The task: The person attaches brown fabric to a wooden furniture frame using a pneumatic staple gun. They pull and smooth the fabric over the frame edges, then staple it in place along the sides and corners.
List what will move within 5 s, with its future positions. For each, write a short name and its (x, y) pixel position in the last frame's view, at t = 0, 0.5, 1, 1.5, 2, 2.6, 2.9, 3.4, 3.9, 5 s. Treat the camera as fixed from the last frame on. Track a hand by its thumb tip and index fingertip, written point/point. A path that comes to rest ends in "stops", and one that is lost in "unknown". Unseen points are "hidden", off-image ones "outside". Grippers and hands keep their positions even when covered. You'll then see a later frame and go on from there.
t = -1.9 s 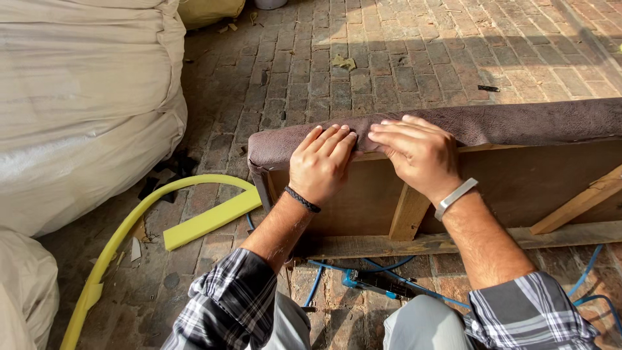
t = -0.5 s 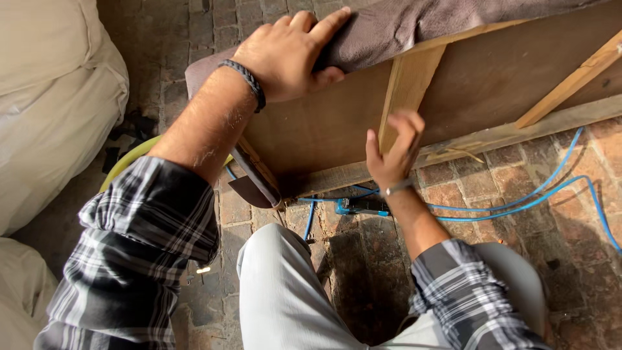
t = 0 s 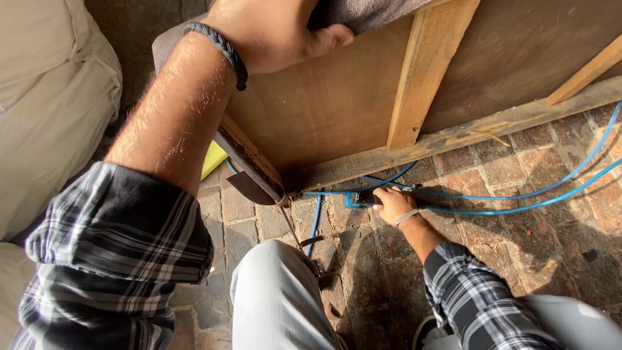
blue pneumatic staple gun: (367, 198) (381, 224) (364, 199) (366, 131) (339, 134) (260, 170) (220, 190) (163, 217) hidden hidden
right hand: (378, 207)/(378, 195) (375, 242)/(387, 227) (367, 217)/(378, 208) (364, 154)/(378, 137) (355, 152)/(370, 138) (315, 169)/(327, 168) (300, 179)/(310, 182) (272, 192)/(283, 194) (442, 120)/(449, 121) (472, 21)/(527, 18)

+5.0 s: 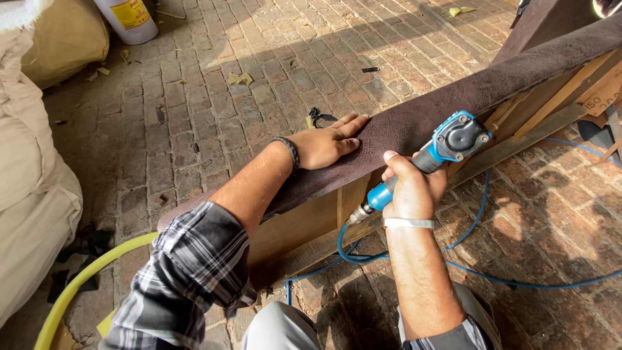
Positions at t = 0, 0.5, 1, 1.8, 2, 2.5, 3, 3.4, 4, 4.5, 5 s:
blue pneumatic staple gun: (442, 149) (427, 175) (404, 197) (379, 202) (369, 207) (350, 217) (459, 164) (446, 132) (459, 165) (464, 151) (429, 156)
left hand: (361, 143)/(369, 113) (365, 162)/(379, 114) (347, 177)/(379, 110) (321, 180)/(335, 131) (317, 184)/(336, 132) (315, 173)/(337, 124) (342, 111)/(343, 116) (387, 98)/(391, 88) (399, 136)/(428, 95) (391, 138)/(425, 95) (375, 142)/(417, 93)
right hand: (387, 151)/(414, 149) (393, 191)/(406, 187) (384, 220)/(384, 205) (362, 227)/(364, 210) (357, 233)/(359, 216) (343, 240)/(349, 238) (423, 164)/(422, 166) (404, 129)/(419, 132) (428, 176)/(438, 169) (441, 169)/(445, 152) (418, 181)/(423, 171)

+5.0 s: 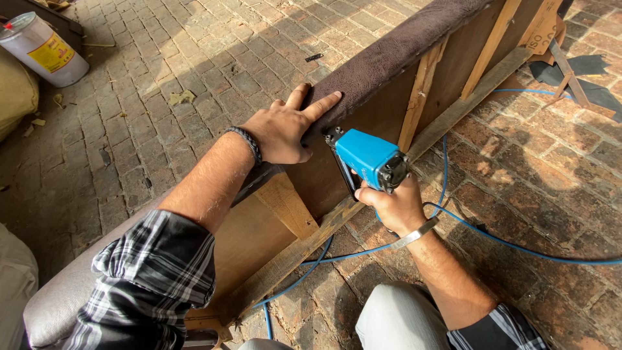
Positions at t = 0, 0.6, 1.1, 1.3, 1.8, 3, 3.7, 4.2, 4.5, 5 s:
blue pneumatic staple gun: (367, 161) (365, 171) (350, 174) (344, 183) (362, 198) (418, 281) outside hidden hidden hidden
left hand: (308, 158)/(339, 96) (304, 160)/(307, 100) (284, 133)/(299, 93) (270, 111)/(288, 90) (271, 111)/(290, 94) (286, 170)/(254, 118) (229, 184)/(192, 153) unknown
right hand: (361, 191)/(364, 179) (353, 194)/(356, 188) (342, 205)/(348, 194) (335, 212)/(341, 198) (342, 223)/(343, 202) (397, 303)/(391, 277) outside/(560, 338) unknown

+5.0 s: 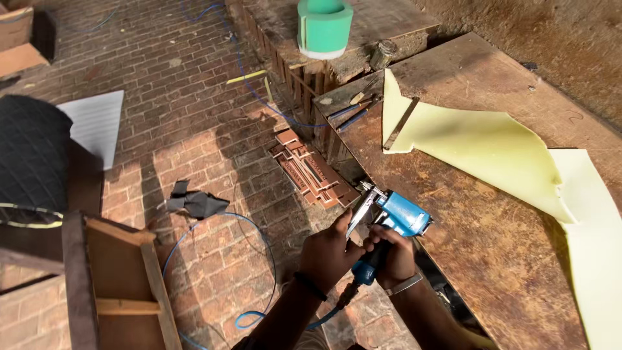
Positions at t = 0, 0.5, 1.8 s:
blue pneumatic staple gun: (392, 220) (357, 146) (284, 98)
left hand: (365, 245)/(350, 207) (318, 163)/(317, 137) (284, 74)/(286, 76)
right hand: (385, 229)/(380, 231) (354, 160)/(350, 165) (279, 98)/(287, 97)

